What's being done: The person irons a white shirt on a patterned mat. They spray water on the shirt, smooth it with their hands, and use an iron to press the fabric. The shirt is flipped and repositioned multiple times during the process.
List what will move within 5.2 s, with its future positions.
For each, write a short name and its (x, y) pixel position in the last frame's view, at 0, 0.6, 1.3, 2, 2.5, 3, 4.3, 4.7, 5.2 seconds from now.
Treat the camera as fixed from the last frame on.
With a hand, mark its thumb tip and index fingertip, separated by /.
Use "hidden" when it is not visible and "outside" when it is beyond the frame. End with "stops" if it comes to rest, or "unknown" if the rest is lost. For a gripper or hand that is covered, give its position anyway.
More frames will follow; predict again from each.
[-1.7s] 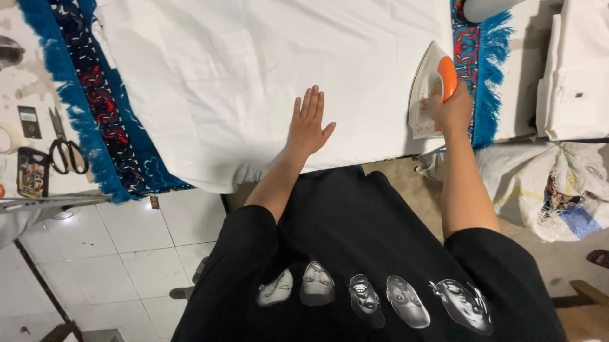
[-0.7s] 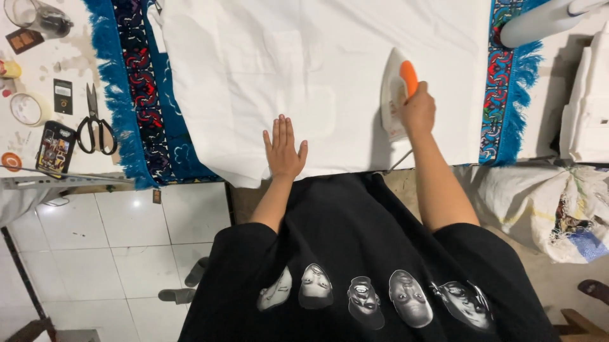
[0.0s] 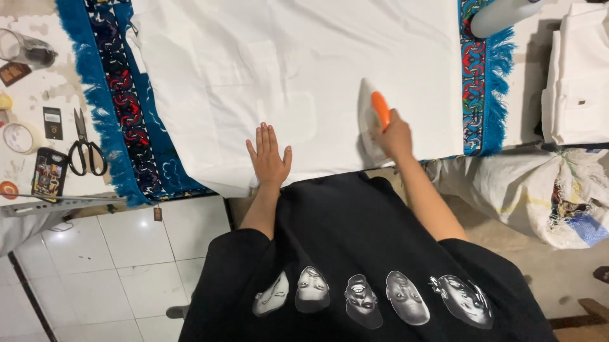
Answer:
white iron with orange handle: (375, 119) (408, 125) (424, 86) (349, 107) (434, 89) (389, 140) (278, 124) (328, 117) (249, 101)
left hand: (289, 147)/(271, 126) (288, 148)/(271, 126) (351, 159)/(347, 136) (317, 170)/(304, 148) (316, 173)/(302, 148) (300, 179)/(304, 152) (200, 141)/(182, 127) (200, 147)/(179, 129) (186, 155)/(170, 136)
right hand: (373, 136)/(386, 122) (407, 135)/(418, 128) (431, 94)/(427, 75) (357, 121)/(362, 105) (437, 86)/(442, 87) (392, 152)/(400, 143) (281, 132)/(288, 127) (331, 127)/(334, 118) (261, 120)/(258, 97)

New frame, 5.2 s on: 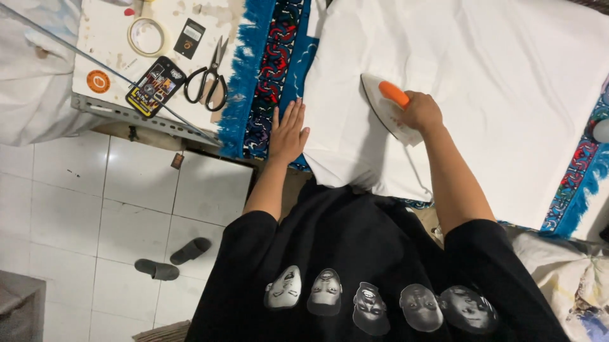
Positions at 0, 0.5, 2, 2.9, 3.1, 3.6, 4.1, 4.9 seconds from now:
white iron with orange handle: (391, 105) (357, 104) (326, 96) (474, 164) (445, 149) (380, 121) (440, 164) (433, 139)
left hand: (309, 128)/(304, 104) (301, 130)/(298, 105) (290, 132)/(270, 105) (306, 126)/(312, 107) (328, 107)/(335, 86) (322, 101)/(325, 78) stops
right hand: (397, 126)/(401, 104) (372, 120)/(374, 103) (343, 107)/(345, 96) (473, 169)/(478, 169) (444, 159)/(445, 157) (377, 143)/(387, 135) (436, 182)/(434, 178) (427, 157)/(426, 153)

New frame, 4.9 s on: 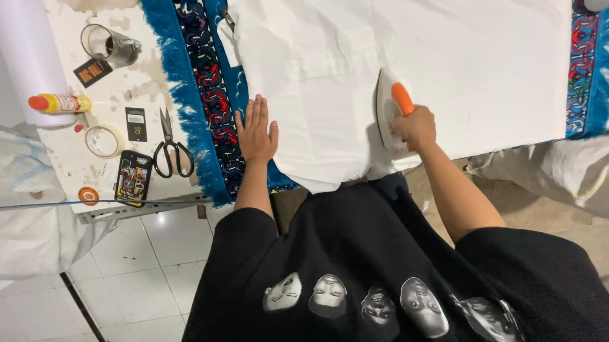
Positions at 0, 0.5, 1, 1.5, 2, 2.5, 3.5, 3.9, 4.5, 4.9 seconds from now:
white iron with orange handle: (393, 109) (387, 124) (513, 102) outside outside outside outside stops
white shirt: (404, 76) (404, 76) (404, 76) (404, 76) (404, 76) (404, 76) (414, 86) (425, 83) (424, 90) (421, 90)
left hand: (274, 121)/(265, 98) (274, 123)/(263, 99) (276, 121)/(265, 99) (300, 127)/(274, 114) (331, 163)/(300, 198) (340, 185)/(334, 183) (322, 200)/(310, 200) (323, 196)/(314, 193) (325, 185)/(319, 182) (325, 174)/(319, 171)
right hand: (399, 124)/(399, 118) (389, 140)/(395, 136) (513, 98)/(518, 114) (601, 102)/(608, 111) outside outside (537, 125)/(545, 130) (552, 118)/(551, 117) (552, 121)/(556, 122) (549, 125)/(559, 126)

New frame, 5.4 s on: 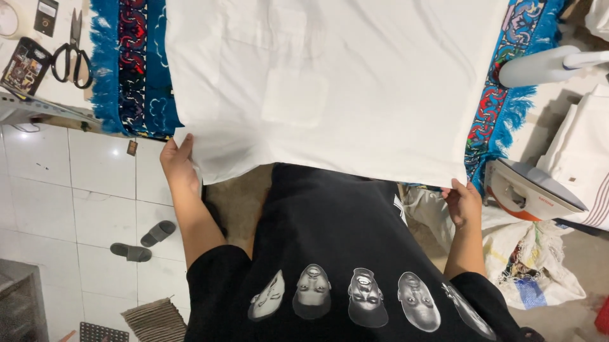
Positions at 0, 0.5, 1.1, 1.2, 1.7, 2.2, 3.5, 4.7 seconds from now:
white shirt: (328, 85) (327, 46) (342, 2) (342, 2) (340, 18) outside (332, 9) (328, 10)
left hand: (193, 131)/(190, 125) (176, 61)/(176, 55) outside outside (231, 90)/(205, 64) outside (166, 50)/(171, 54) (157, 41)/(162, 44)
right hand: (451, 178)/(455, 177) (482, 140)/(481, 134) (486, 72)/(487, 72) (486, 72)/(487, 76) (416, 112)/(434, 91) (417, 113)/(435, 87) (424, 107)/(433, 89) (483, 102)/(479, 116)

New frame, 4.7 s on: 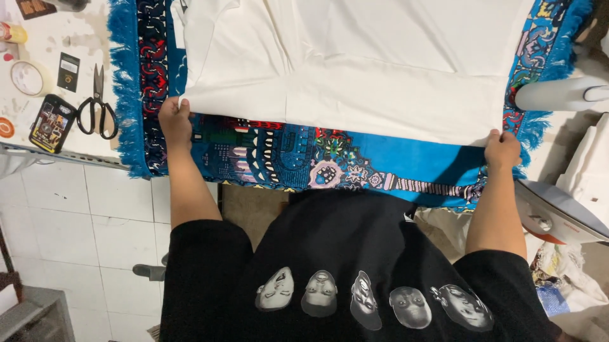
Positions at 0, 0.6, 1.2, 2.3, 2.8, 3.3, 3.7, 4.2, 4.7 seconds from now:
white spray bottle: (561, 95) (561, 95) (561, 95) (561, 95) (561, 95) (561, 95) (561, 95) (545, 80) (384, 201)
left hand: (183, 100)/(187, 101) (190, 112)/(186, 113) (317, 128)/(309, 106) (330, 148)/(334, 127) (322, 156)/(325, 136) (290, 153)/(281, 133) (270, 185)/(259, 167) (277, 233)/(275, 231) (285, 214)/(285, 214)
right hand: (498, 127)/(494, 140) (486, 145)/(489, 158) (387, 139)/(393, 117) (358, 148)/(368, 122) (356, 149)/(367, 123) (362, 149)/(373, 121) (563, 61)/outside (538, 68)/(575, 63) (378, 195)/(372, 182)

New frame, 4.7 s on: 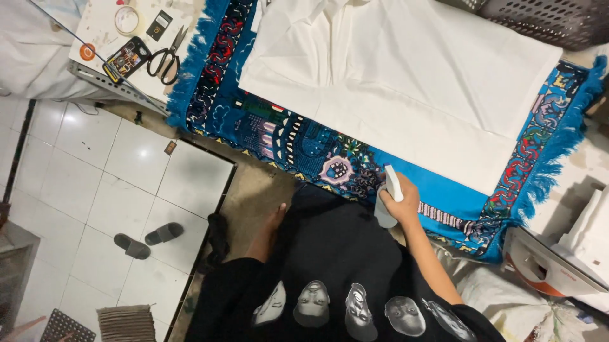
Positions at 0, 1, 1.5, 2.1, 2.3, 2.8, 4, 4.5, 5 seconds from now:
white iron with orange handle: (550, 270) (550, 270) (550, 270) (550, 270) (550, 270) (550, 270) (374, 128) (462, 158) (371, 122)
white spray bottle: (388, 198) (355, 180) (429, 220) (531, 176) (553, 164) (559, 167) stops
left hand: (288, 200)/(287, 207) (248, 175)/(246, 182) (246, 142)/(231, 131) (329, 161)/(322, 137) (328, 161)/(321, 138) (329, 161)/(323, 137) (325, 139)/(320, 113) stops
right hand: (383, 192)/(381, 176) (346, 168)/(352, 161) (441, 202)/(446, 199) (546, 169)/(577, 172) (573, 155)/(602, 163) (500, 252)/(522, 264) (376, 135)/(386, 124) (469, 169)/(475, 156) (376, 142)/(382, 125)

